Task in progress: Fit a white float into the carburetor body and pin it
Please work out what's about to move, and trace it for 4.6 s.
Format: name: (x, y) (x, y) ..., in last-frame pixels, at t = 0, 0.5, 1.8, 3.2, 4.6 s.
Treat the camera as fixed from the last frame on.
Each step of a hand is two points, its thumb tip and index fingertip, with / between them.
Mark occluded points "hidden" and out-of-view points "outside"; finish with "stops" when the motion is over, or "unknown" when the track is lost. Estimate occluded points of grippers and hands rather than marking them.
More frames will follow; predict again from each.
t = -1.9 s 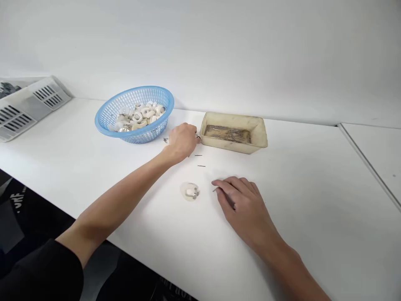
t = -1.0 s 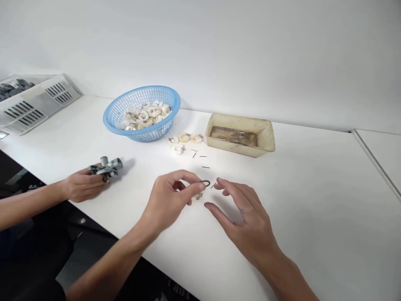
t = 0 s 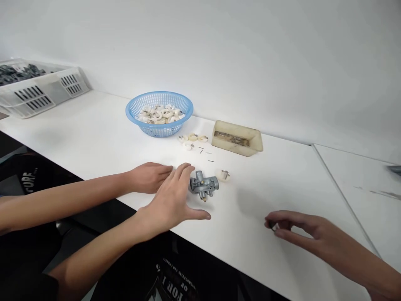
gray metal carburetor body: (203, 186) (205, 193) (213, 188) (211, 181) (213, 177)
white plastic float: (223, 175) (223, 175) (223, 178) (257, 175) (228, 176)
left hand: (209, 216)/(197, 167) (193, 203)/(189, 182) (212, 192)/(215, 187) (226, 176)/(233, 183) (209, 178)/(202, 175)
right hand: (275, 222)/(268, 216) (260, 261)/(246, 236) (223, 182)/(224, 175) (250, 177)/(254, 171) (223, 181)/(234, 168)

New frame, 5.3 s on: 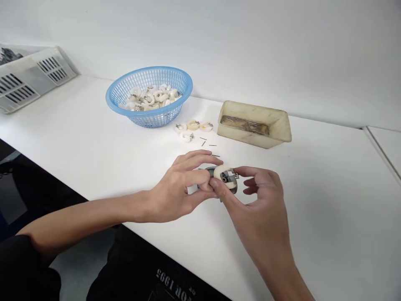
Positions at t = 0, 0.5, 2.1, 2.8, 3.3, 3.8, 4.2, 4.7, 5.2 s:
gray metal carburetor body: (214, 180) (222, 184) (218, 183) (218, 183) (215, 182) stops
white plastic float: (226, 178) (222, 180) (217, 180) stops
thin metal pin: hidden hidden hidden hidden (252, 194) (242, 195) (237, 197) stops
left hand: (218, 190)/(205, 197) (214, 189)/(202, 195) (242, 210)/(233, 209) (246, 229)/(239, 225) (215, 192)/(217, 168) (221, 192)/(220, 177) (223, 193)/(220, 178) stops
right hand: (215, 176)/(232, 173) (214, 181)/(224, 178) (236, 216)/(240, 201) unknown

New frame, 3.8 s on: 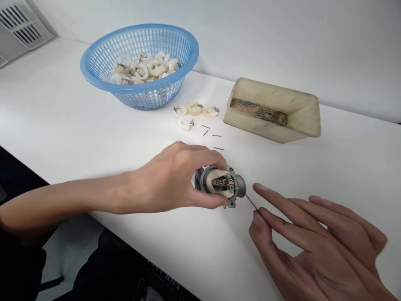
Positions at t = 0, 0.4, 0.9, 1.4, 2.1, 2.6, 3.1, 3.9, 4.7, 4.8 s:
thin metal pin: (253, 203) (244, 204) (245, 200) (247, 203) (240, 195) (242, 194) (243, 193) (241, 191) stops
right hand: (261, 206)/(265, 219) (251, 205)/(256, 223) (248, 204)/(253, 215) (244, 202)/(252, 216) (239, 202)/(244, 207) (248, 199)/(244, 196) (254, 195)/(243, 189) (248, 203)/(240, 187) (240, 197)/(233, 174) (240, 199)/(234, 178)

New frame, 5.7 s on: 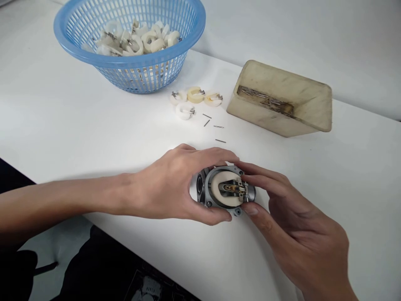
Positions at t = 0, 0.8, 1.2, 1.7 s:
left hand: (226, 211)/(239, 173) (227, 211)/(240, 174) (226, 213)/(242, 174) (224, 223)/(249, 168)
right hand: (242, 200)/(242, 177) (242, 201)/(243, 173) (241, 202)/(244, 175) (235, 219)/(246, 168)

